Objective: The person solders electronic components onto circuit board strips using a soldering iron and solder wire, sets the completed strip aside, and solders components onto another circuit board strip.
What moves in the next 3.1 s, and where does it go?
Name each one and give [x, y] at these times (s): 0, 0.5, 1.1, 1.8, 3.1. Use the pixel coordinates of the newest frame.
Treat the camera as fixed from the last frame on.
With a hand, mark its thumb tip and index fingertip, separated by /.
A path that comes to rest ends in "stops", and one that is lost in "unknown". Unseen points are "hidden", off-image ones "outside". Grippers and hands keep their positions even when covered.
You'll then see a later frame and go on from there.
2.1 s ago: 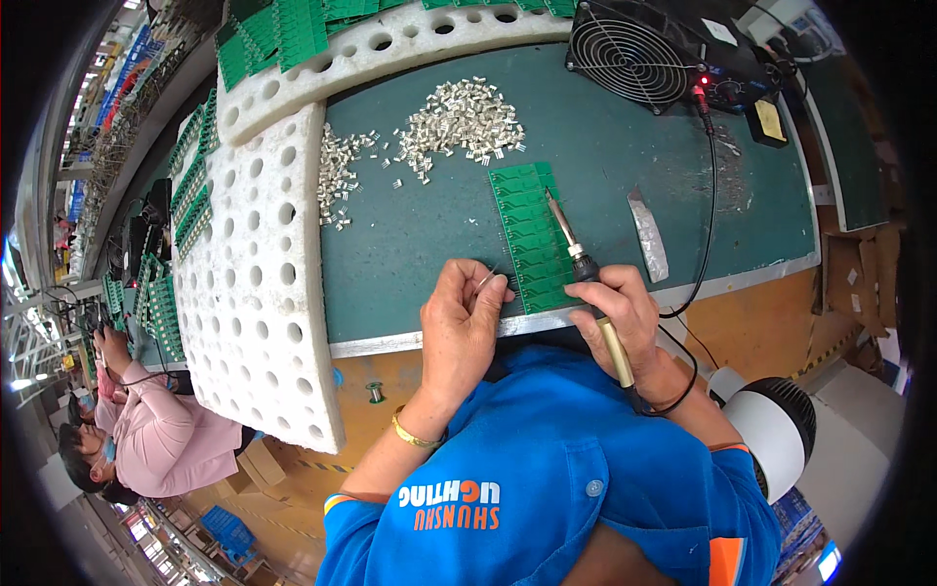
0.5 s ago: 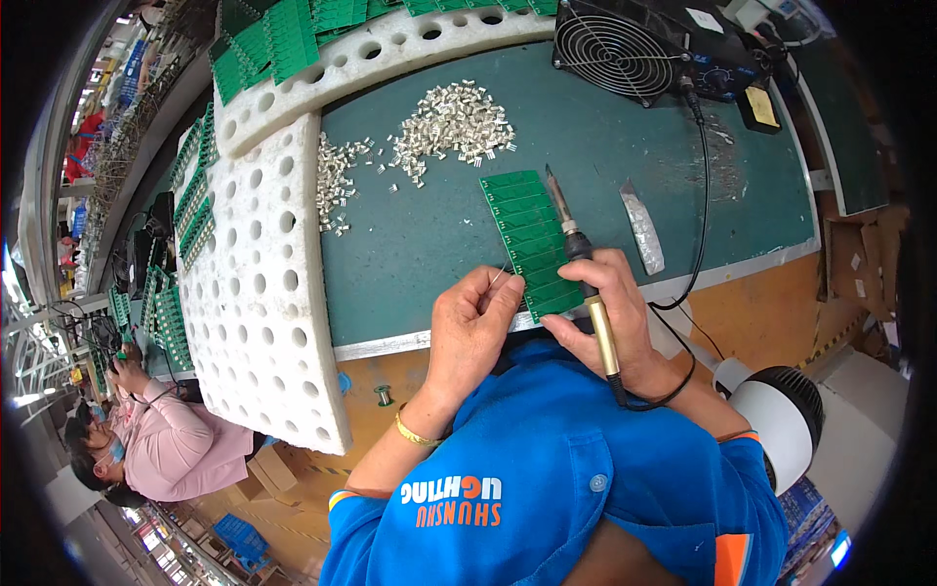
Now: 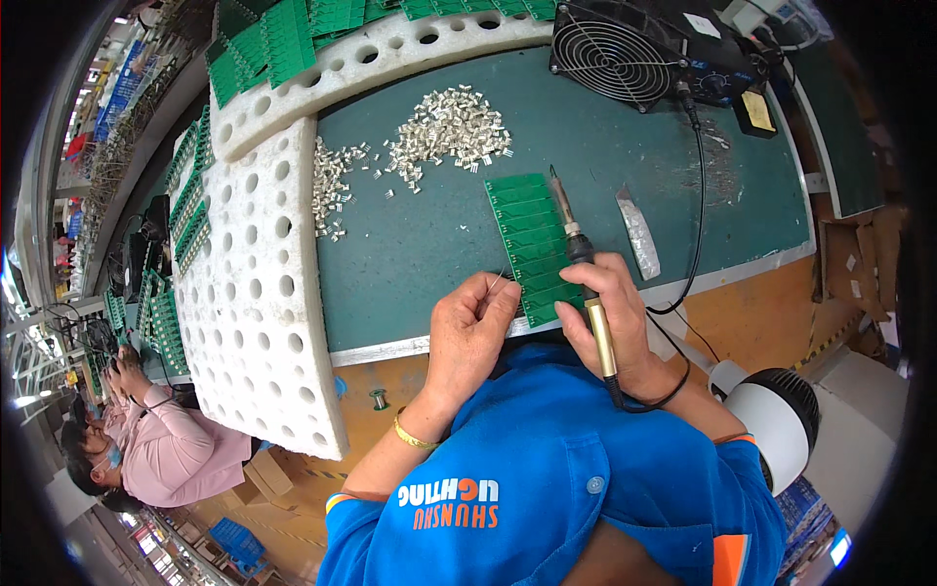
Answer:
soldering iron: [580, 251] [573, 237] [574, 228] [573, 227] [613, 239]
green circuit board strip: [533, 248] [531, 250] [534, 251] [533, 252] outside
left hand: [512, 286]/[512, 304] [518, 289]/[516, 306] [520, 293]/[518, 308] [519, 292]/[517, 308] outside/[384, 0]
right hand: [559, 309]/[565, 271] [548, 293]/[559, 252] [555, 279]/[558, 244] [562, 271]/[558, 243] [593, 276]/[604, 258]

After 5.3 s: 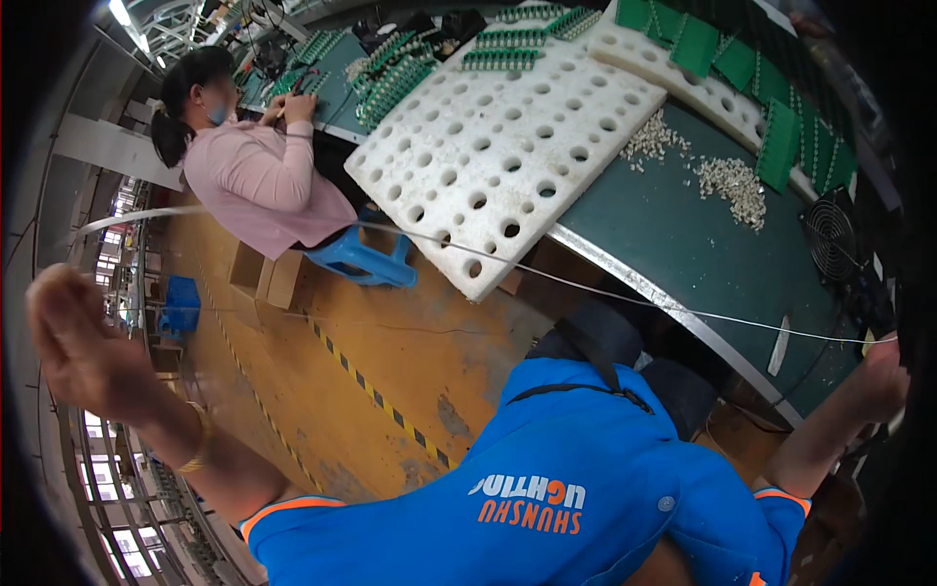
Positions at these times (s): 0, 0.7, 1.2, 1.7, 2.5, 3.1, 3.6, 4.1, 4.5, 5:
soldering iron: hidden hidden [821, 296] [800, 275] [696, 263] [792, 242] [786, 257] [785, 254] [790, 254] [794, 261]
solder wire: [512, 265] [407, 357] [459, 385] [634, 367] [607, 350] [643, 183] [476, 230] [476, 255] [477, 253] [470, 242]

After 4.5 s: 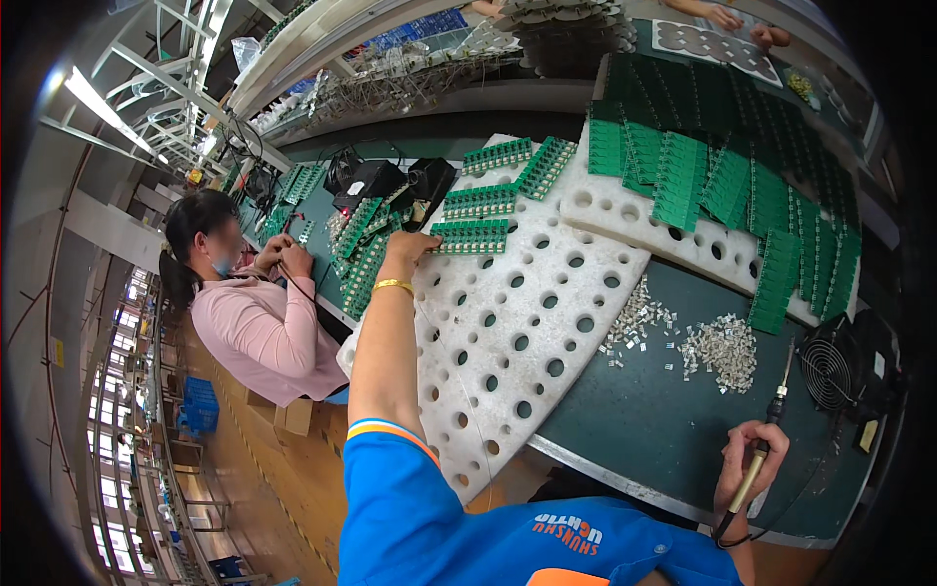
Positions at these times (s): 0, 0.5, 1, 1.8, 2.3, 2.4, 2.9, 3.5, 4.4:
soldering iron: [775, 412] [778, 420] [779, 442] [775, 493] [774, 498] [773, 498] [771, 499] [737, 490] [752, 482]
solder wire: [474, 418] [465, 415] [460, 416] [696, 378] [696, 527] [692, 528] [684, 537] [674, 532] [499, 431]
green circuit board strip: [470, 236] [467, 237] [460, 244] [711, 444] [714, 475] [709, 472] [699, 472] [696, 462] [701, 469]
left hand: [441, 237]/[427, 245] [431, 237]/[414, 245] [410, 229]/[398, 235] [649, 416]/[643, 410] [663, 496]/[685, 496] [661, 499]/[684, 497] [656, 514]/[680, 510] [656, 512]/[674, 511] [461, 313]/[470, 315]
right hand: [736, 434]/[757, 427] [737, 443]/[758, 436] [734, 463]/[757, 457] [733, 502]/[756, 504] [732, 507]/[755, 510] [731, 508]/[754, 510] [729, 510]/[751, 510] [704, 499]/[721, 500] [725, 493]/[733, 490]

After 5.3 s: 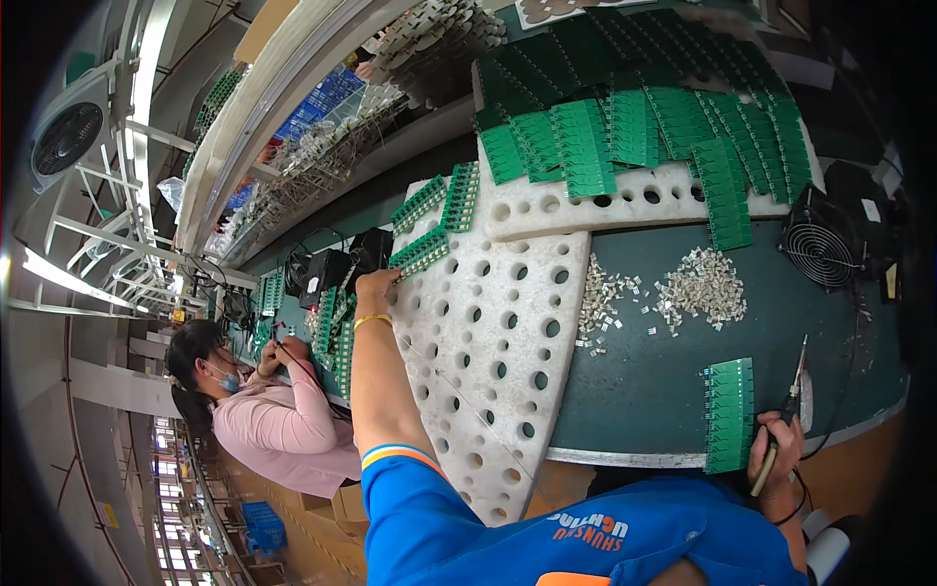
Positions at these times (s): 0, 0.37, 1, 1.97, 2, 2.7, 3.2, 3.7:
solder wire: [468, 403] [472, 416] [444, 434] [673, 488] [673, 490] [679, 486] [683, 480] [639, 454]
green circuit board strip: [419, 252] [410, 258] [380, 296] [665, 415] [665, 417] [668, 414] [671, 415] [674, 422]
left hand: [398, 266]/[392, 272] [384, 271]/[373, 284] [329, 320]/[320, 324] [646, 463]/[657, 469] [648, 464]/[659, 471] [656, 468]/[666, 468] [658, 469]/[671, 462] [620, 466]/[624, 457]

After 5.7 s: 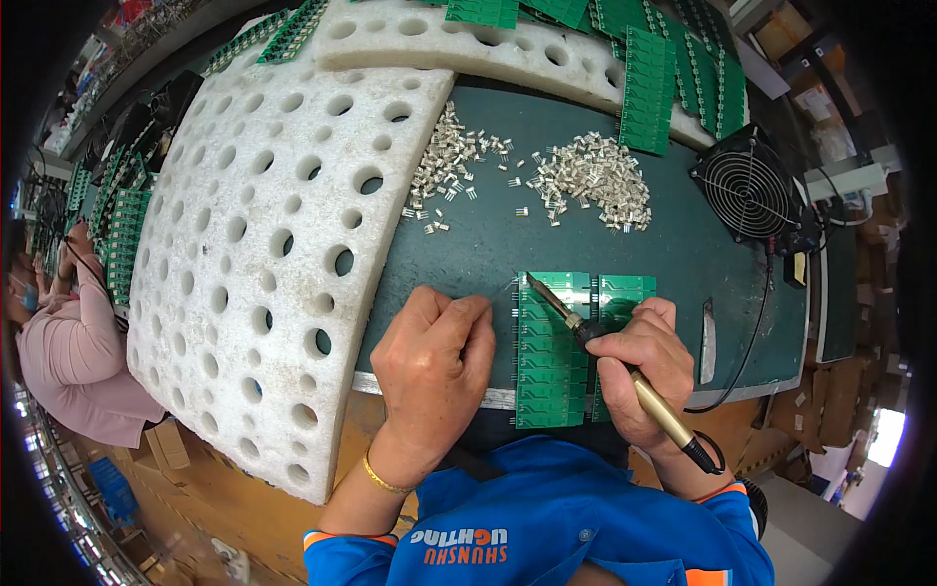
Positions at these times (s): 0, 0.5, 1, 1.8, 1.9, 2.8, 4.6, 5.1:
soldering iron: [590, 334] [586, 335] [585, 340] [580, 352] [580, 353] [581, 361] [571, 370] [571, 376]
solder wire: hidden [502, 290] [504, 292] [504, 298] [504, 299] [506, 305] [511, 308] [512, 311]
right hand: [590, 361]/[594, 346] [585, 362]/[593, 347] [585, 370]/[592, 352] [562, 400]/[582, 365] [559, 403]/[582, 365] [564, 406]/[583, 372] [545, 429]/[569, 383] [545, 435]/[569, 389]

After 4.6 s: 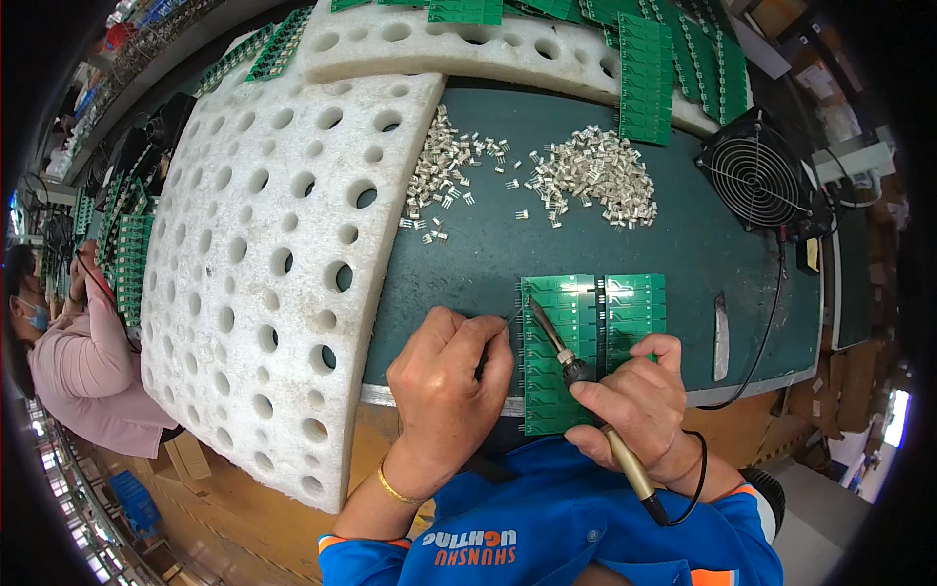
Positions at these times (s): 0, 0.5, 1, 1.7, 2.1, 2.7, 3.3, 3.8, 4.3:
soldering iron: [578, 375] [578, 381] [577, 386] [579, 390] [579, 388] [581, 387] [584, 383] [582, 389] [580, 395]
right hand: [553, 435]/[576, 389] [553, 441]/[577, 395] [552, 445]/[577, 397] [560, 437]/[578, 402] [561, 436]/[578, 402] [567, 427]/[579, 400] [575, 419]/[587, 395] [572, 431]/[584, 403] [563, 442]/[581, 406]

